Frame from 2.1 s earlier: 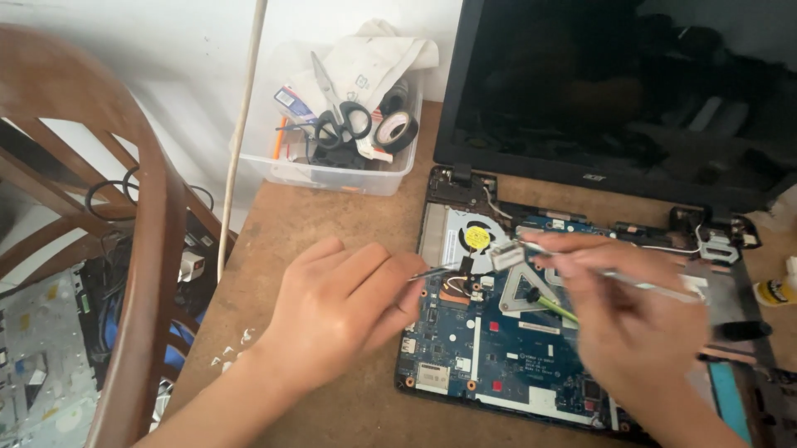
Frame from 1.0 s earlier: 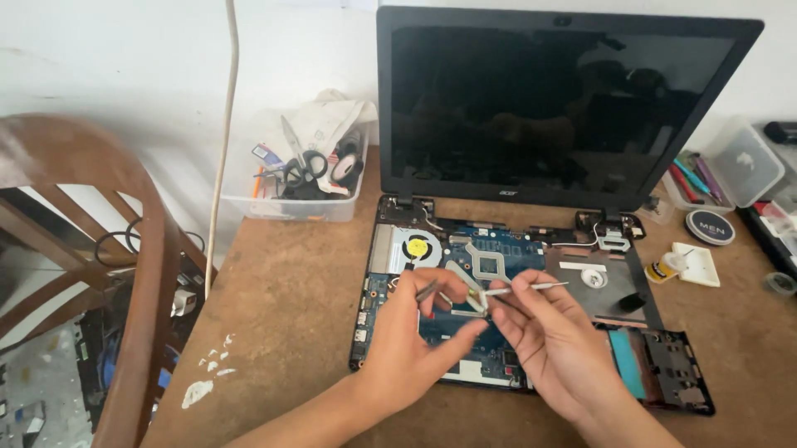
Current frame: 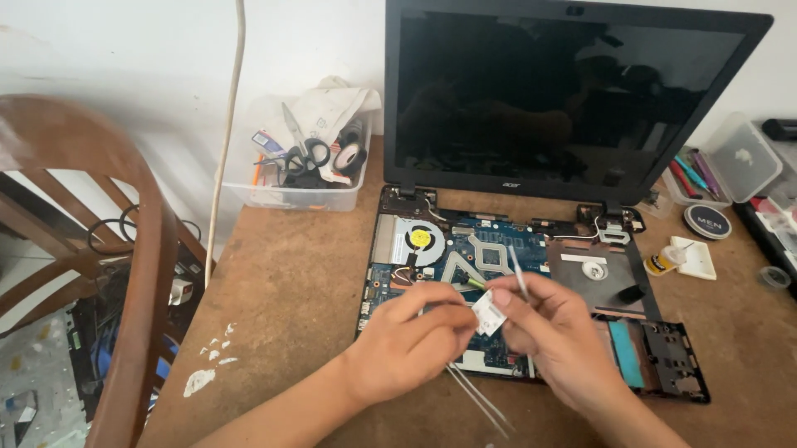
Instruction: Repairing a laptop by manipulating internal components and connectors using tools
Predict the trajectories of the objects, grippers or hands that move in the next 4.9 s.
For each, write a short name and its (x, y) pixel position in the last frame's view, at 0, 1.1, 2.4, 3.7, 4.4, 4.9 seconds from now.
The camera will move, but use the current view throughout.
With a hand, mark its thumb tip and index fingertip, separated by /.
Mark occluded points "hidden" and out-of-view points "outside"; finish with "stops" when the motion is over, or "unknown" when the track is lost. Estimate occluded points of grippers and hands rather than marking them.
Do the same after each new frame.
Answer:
small Wi-Fi card with white label: (488, 314) (506, 325) (505, 356) (488, 331) outside outside
metal tweezers: (476, 397) (416, 277) (425, 307) (429, 262) (357, 227) (352, 235)
thin metal pry tool: (518, 273) (554, 328) (539, 399) (524, 317) outside outside
left hand: (471, 318)/(448, 339) (489, 338)/(442, 322) (496, 356)/(435, 327) (480, 326)/(433, 308) (395, 246)/(367, 259) (383, 254)/(359, 269)
right hand: (497, 297)/(484, 292) (511, 353)/(507, 305) (509, 354)/(512, 332) (491, 322)/(483, 323) outside outside

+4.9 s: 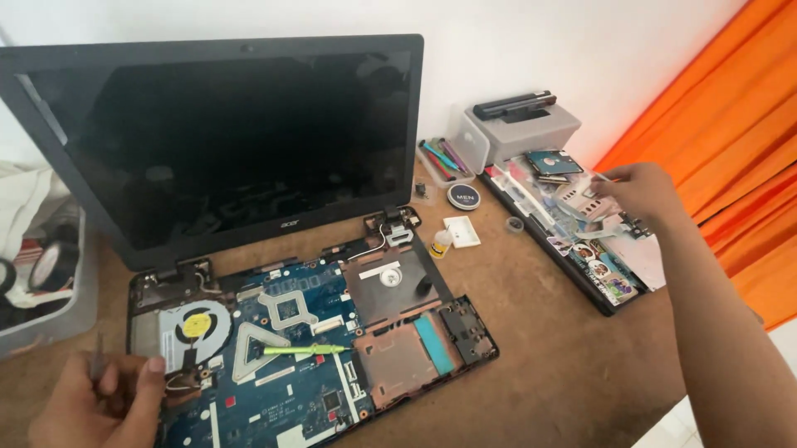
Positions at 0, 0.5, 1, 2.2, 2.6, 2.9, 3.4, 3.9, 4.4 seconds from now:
small Wi-Fi card with white label: (595, 189) (574, 194) (574, 194) hidden hidden hidden hidden hidden hidden
metal tweezers: (98, 361) (108, 355) (113, 347) (121, 345) (91, 347) (92, 357) (173, 394) (148, 371) (134, 356)
thin metal pry tool: (605, 178) (587, 187) (589, 193) (628, 139) (540, 210) (475, 262) (370, 348) (366, 341) (375, 348)
left hand: (161, 359)/(125, 398) (161, 356)/(113, 403) (157, 357)/(113, 396) (155, 358)/(119, 391) (75, 375)/(111, 363) (93, 389)/(110, 381) (148, 412)/(178, 384) (150, 366)/(143, 384) (120, 363)/(134, 360)
right hand: (591, 184)/(594, 187) (579, 190)/(582, 193) (569, 196)/(585, 199) (621, 124)/(611, 144) (513, 189)/(518, 205) (336, 302)/(331, 326) (346, 368)/(343, 340) (342, 369)/(335, 357) (376, 344)/(370, 347)

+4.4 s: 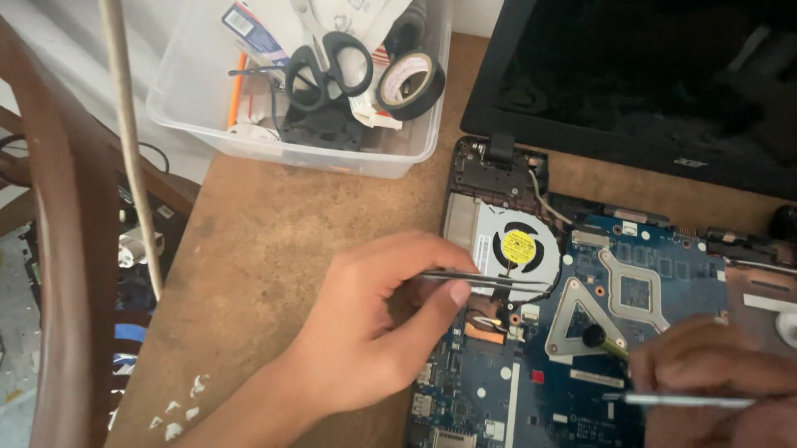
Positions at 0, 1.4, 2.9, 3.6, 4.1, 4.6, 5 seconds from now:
metal tweezers: (479, 281) (495, 319) (483, 309) (479, 310) (485, 310) (488, 314) (491, 316)
thin metal pry tool: (691, 401) (678, 356) (622, 351) (637, 340) (621, 344) (602, 333) (605, 335)
left hand: (461, 281)/(475, 285) (488, 313)/(472, 311) (490, 316)/(452, 336) (488, 316)/(455, 335) (493, 314)/(442, 347) (496, 327)/(450, 349) (496, 338)/(475, 334)
right hand: (698, 399)/(681, 392) (670, 342)/(625, 347) (602, 410)/(564, 340) (636, 307)/(573, 306) (593, 313)/(559, 311) (590, 308)/(550, 310) (585, 311)/(547, 317)

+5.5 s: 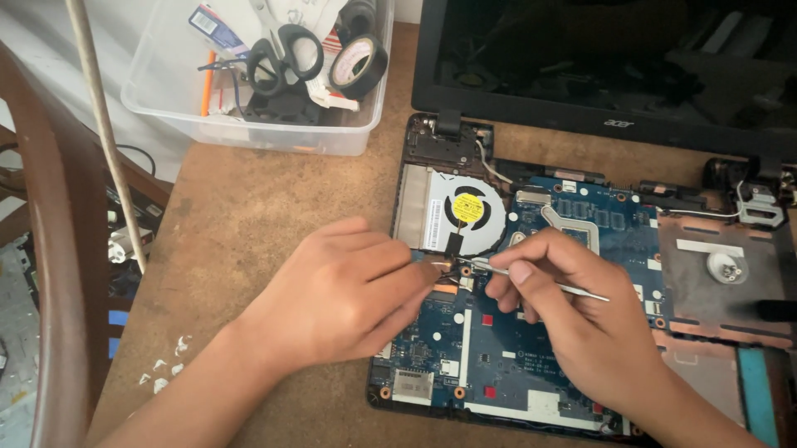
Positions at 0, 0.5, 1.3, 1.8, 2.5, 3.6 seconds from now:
metal tweezers: (433, 260) (431, 260) (431, 261) (432, 262) (417, 256) (388, 261)
thin metal pry tool: (538, 280) (548, 276) (549, 278) (551, 279) (553, 289) (550, 328)
fan cable with white plug: (463, 260) (461, 260) (460, 259) (460, 260) (442, 258) (443, 271)
left hand: (432, 284)/(429, 276) (430, 280)/(427, 275) (428, 275)/(419, 281) (432, 280)/(426, 278) (407, 268)/(408, 269) (410, 267)/(416, 247)
right hand: (520, 264)/(492, 273) (527, 254)/(492, 264) (530, 256)/(492, 268) (533, 255)/(495, 267) (535, 269)/(499, 277) (579, 410)/(547, 350)

